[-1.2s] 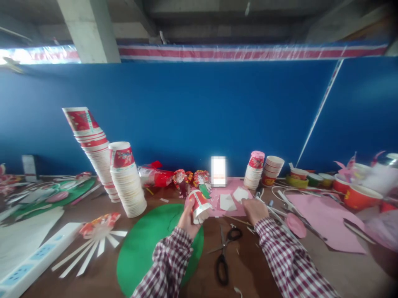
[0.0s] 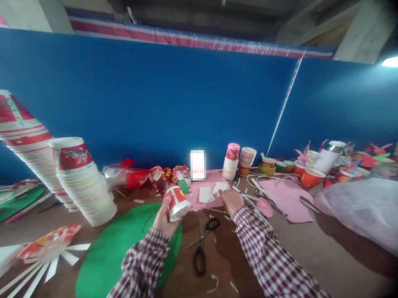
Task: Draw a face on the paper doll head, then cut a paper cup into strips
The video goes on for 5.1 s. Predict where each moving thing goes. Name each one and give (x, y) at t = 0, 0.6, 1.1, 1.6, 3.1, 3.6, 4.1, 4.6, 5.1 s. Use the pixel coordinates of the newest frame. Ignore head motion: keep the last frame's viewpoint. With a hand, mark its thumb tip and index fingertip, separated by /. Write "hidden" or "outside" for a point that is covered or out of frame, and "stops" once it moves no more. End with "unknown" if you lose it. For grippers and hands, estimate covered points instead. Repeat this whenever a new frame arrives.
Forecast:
cut red and white paper cup: (178, 203) (178, 203) (178, 201) (180, 200) (190, 205) (188, 205) (187, 205) (181, 201) (178, 200)
red and white paper cup cutout piece: (220, 188) (222, 188) (212, 204) (194, 231) (200, 234) (198, 233) (199, 233) (214, 203) (216, 205)
left hand: (173, 197)/(178, 194) (173, 198)/(177, 194) (173, 197)/(178, 195) (175, 198)/(181, 197) (185, 202)/(189, 200) (184, 201)/(188, 199) (183, 200)/(186, 199) (179, 198)/(182, 197) (172, 195)/(178, 195)
right hand: (225, 196)/(222, 194) (222, 195)/(222, 195) (220, 190)/(213, 187) (197, 221)/(198, 215) (197, 216)/(204, 208) (197, 216)/(205, 208) (199, 212)/(205, 207) (212, 204)/(212, 201) (211, 228)/(206, 227)

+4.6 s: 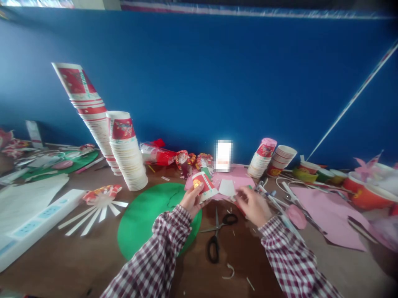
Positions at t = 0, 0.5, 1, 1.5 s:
cut red and white paper cup: (205, 186) (202, 185) (197, 182) (194, 182)
black-handled scissors: (218, 231) (218, 231) (225, 225) (229, 197)
left hand: (204, 183)/(206, 183) (197, 179)/(202, 180) (193, 179)/(195, 179) (192, 178)/(193, 178)
right hand: (236, 198)/(236, 194) (231, 219)/(226, 218) (238, 213)/(230, 214) (234, 196)/(227, 198)

